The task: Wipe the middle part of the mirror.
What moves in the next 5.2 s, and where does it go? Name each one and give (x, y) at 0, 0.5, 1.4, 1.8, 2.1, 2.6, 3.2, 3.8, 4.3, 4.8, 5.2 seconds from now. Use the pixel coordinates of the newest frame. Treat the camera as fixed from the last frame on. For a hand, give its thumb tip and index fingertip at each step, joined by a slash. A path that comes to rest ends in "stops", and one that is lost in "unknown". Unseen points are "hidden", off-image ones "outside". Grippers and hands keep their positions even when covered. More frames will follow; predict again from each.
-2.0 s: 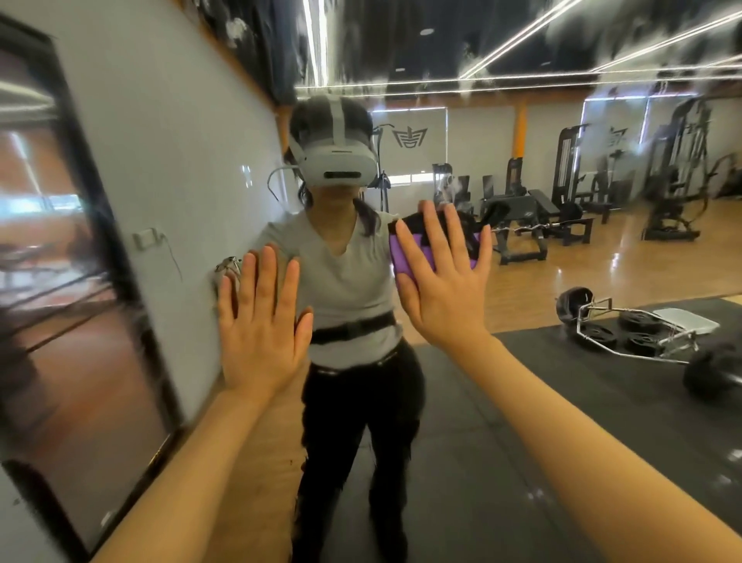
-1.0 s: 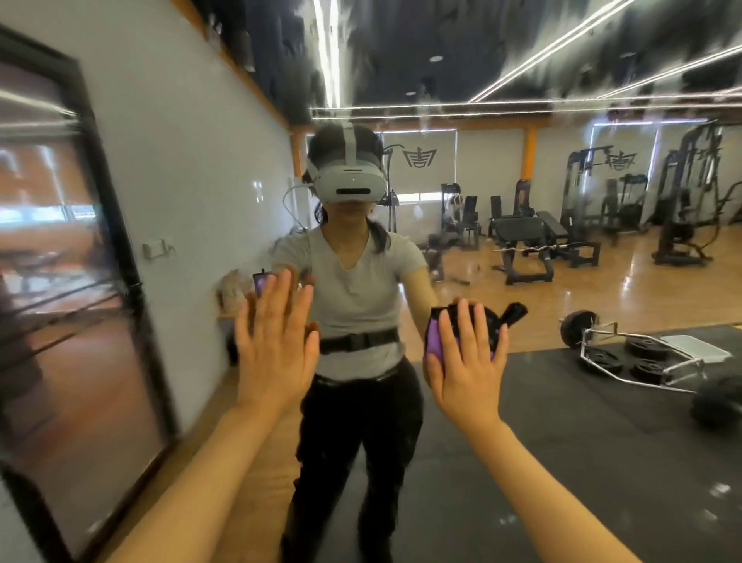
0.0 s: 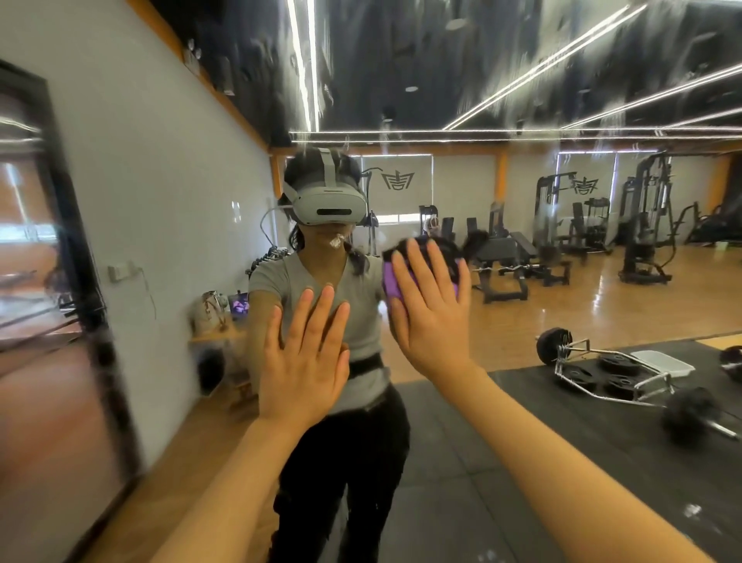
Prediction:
purple and black cleaning pad: (422, 270) (394, 245) (384, 276) (381, 229) (386, 302) (390, 294) (369, 268) (452, 264) (445, 326) (440, 340) (469, 310)
left hand: (344, 341)/(336, 295) (345, 342)/(332, 295) (290, 287)/(268, 238) (289, 286)/(269, 238) (290, 287)/(270, 237) (289, 287)/(269, 239) (291, 287)/(271, 237) (287, 288)/(267, 235) (289, 288)/(267, 235) (293, 293)/(277, 243) (381, 337)/(374, 291)
right hand: (394, 286)/(399, 248) (367, 270)/(360, 232) (357, 296)/(354, 258) (346, 248)/(351, 206) (354, 319)/(357, 276) (356, 311)/(365, 269) (336, 289)/(337, 244) (419, 278)/(432, 241) (412, 336)/(426, 296) (408, 351)/(425, 309) (438, 318)/(453, 279)

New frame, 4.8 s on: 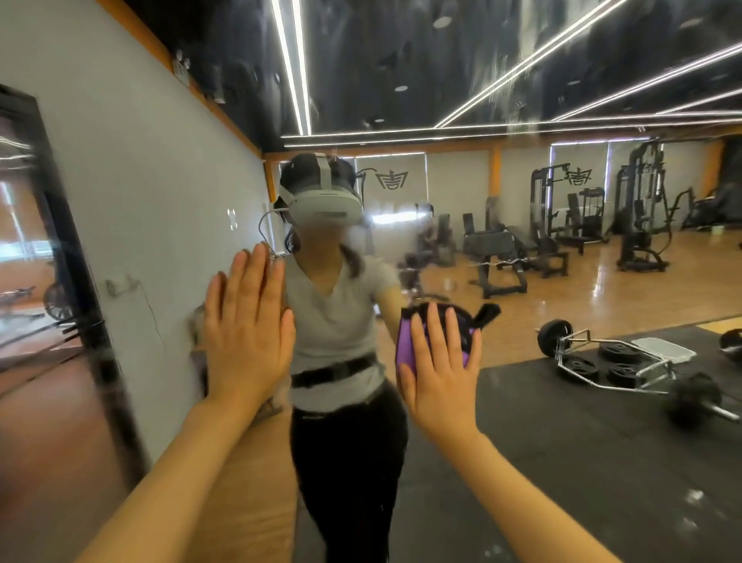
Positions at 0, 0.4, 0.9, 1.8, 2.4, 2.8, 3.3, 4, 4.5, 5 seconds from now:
purple and black cleaning pad: (436, 340) (463, 310) (494, 349) (523, 281) (554, 329) (569, 258) (571, 308) (590, 340) (610, 275) (636, 271)
left hand: (288, 301)/(270, 252) (378, 341)/(368, 295) (379, 339)/(366, 295) (385, 335)/(364, 293) (493, 320)/(487, 280) stops
right hand: (405, 352)/(419, 311) (433, 319)/(446, 279) (470, 352)/(489, 317) (495, 291)/(506, 252) (528, 343)/(534, 305) (541, 267)/(549, 230) (541, 319)/(547, 281) (562, 353)/(567, 314) (587, 284)/(592, 251) (612, 279)/(616, 242)

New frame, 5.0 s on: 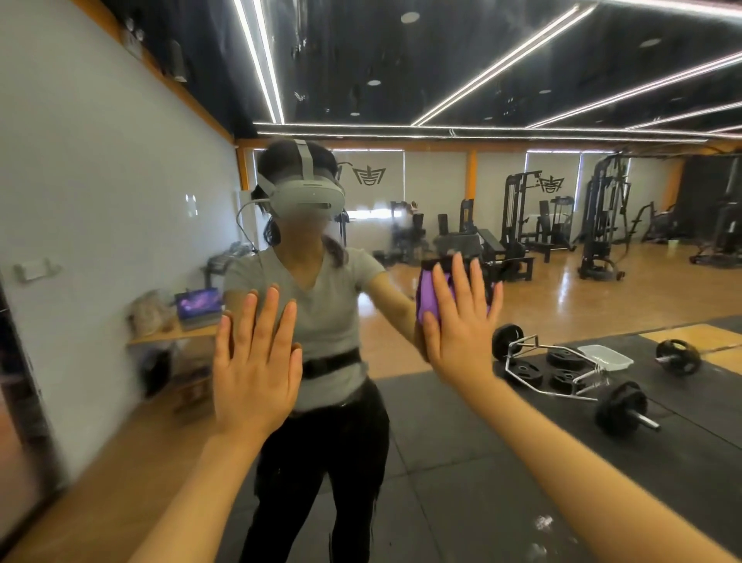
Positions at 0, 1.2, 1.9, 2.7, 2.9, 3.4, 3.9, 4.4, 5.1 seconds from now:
purple and black cleaning pad: (454, 293) (499, 281) (510, 259) (557, 224) (547, 305) (575, 215) (575, 306) (599, 308) (625, 260)
left hand: (295, 340)/(283, 296) (396, 311)/(399, 263) (395, 309)/(398, 262) (474, 285)/(462, 242) (474, 285)/(465, 241) (483, 282)/(463, 243) (486, 283)/(469, 242) (476, 284)/(466, 241) (547, 308)/(550, 267)
right hand: (428, 300)/(440, 259) (478, 288)/(493, 252) (490, 264)/(508, 229) (530, 244)/(534, 202) (522, 325)/(526, 284) (547, 229)/(555, 189) (544, 322)/(554, 281) (576, 317)/(587, 283) (604, 271)/(619, 236)

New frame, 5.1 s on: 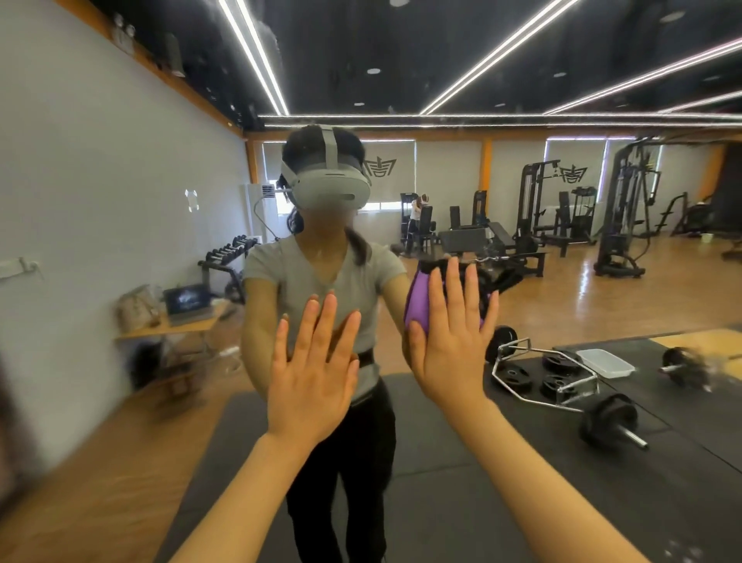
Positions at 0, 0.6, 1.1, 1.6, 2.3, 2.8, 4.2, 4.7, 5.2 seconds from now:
purple and black cleaning pad: (445, 297) (493, 241) (499, 269) (490, 338) (503, 321) (543, 266) (539, 295) (521, 361) (576, 333)
left hand: (353, 353)/(350, 305) (354, 353)/(349, 305) (354, 352)/(349, 305) (356, 354)/(351, 303) (418, 346)/(418, 298) (416, 341)/(416, 296) (446, 321)/(416, 287) stops
right hand: (417, 310)/(442, 267) (466, 250)/(496, 209) (476, 278)/(501, 238) (463, 346)/(488, 306) (474, 333)/(497, 290) (516, 276)/(538, 232) (514, 318)/(519, 272) (501, 384)/(502, 344) (547, 353)/(557, 312)

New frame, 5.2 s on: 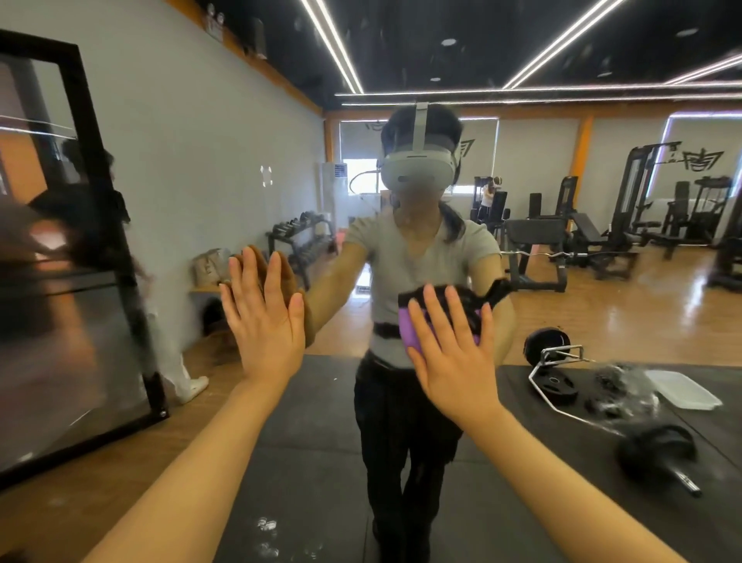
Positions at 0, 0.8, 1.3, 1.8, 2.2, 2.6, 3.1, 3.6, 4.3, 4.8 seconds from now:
purple and black cleaning pad: (442, 320) (464, 330) (515, 252) (529, 299) (534, 296) (579, 285) (599, 334) (639, 269) (678, 270) (714, 268)
left hand: (293, 288)/(268, 253) (291, 292)/(267, 255) (415, 318)/(430, 274) (418, 318)/(431, 276) (418, 318)/(431, 276) (428, 314)/(438, 270) (511, 315)/(519, 268) (511, 309)/(518, 266) stops
right hand: (412, 337)/(419, 295) (431, 343)/(444, 299) (477, 270)/(495, 221) (490, 314)/(513, 265) (497, 309)/(521, 263) (539, 297)/(563, 248) (562, 350)/(576, 305) (598, 288)/(623, 238) (638, 283)/(672, 234) (671, 284)/(702, 232)

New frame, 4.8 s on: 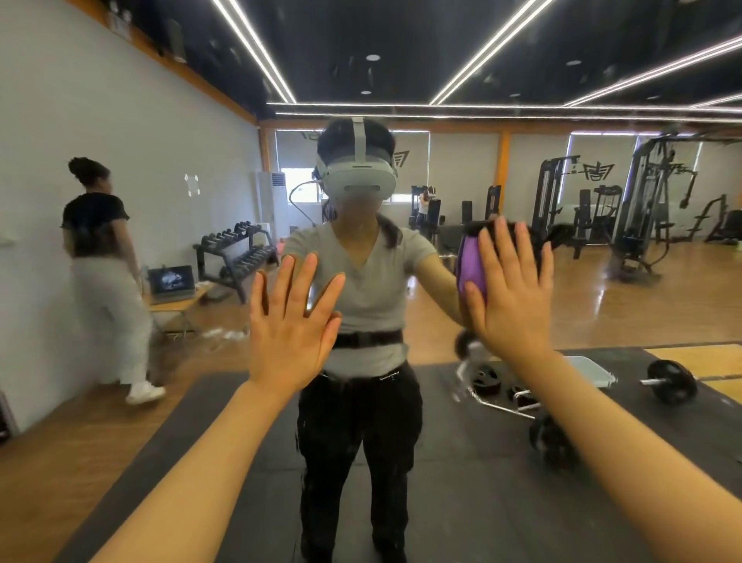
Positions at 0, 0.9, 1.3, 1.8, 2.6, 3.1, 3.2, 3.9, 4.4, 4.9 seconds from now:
purple and black cleaning pad: (499, 259) (555, 242) (537, 315) (551, 280) (582, 311) (629, 261) (624, 282) (675, 248) (681, 256) (675, 314)
left hand: (338, 306)/(334, 266) (437, 304)/(457, 265) (444, 304)/(455, 263) (443, 302)/(456, 264) (445, 302)/(460, 262) (531, 286)/(545, 244) stops
right hand: (468, 275)/(489, 227) (519, 254)/(540, 207) (505, 329)/(519, 285) (521, 287)/(546, 245) (550, 319)/(574, 278) (594, 275)/(620, 230) (592, 295)/(619, 252) (647, 257)/(674, 217) (648, 262)/(672, 221) (639, 319)/(661, 280)

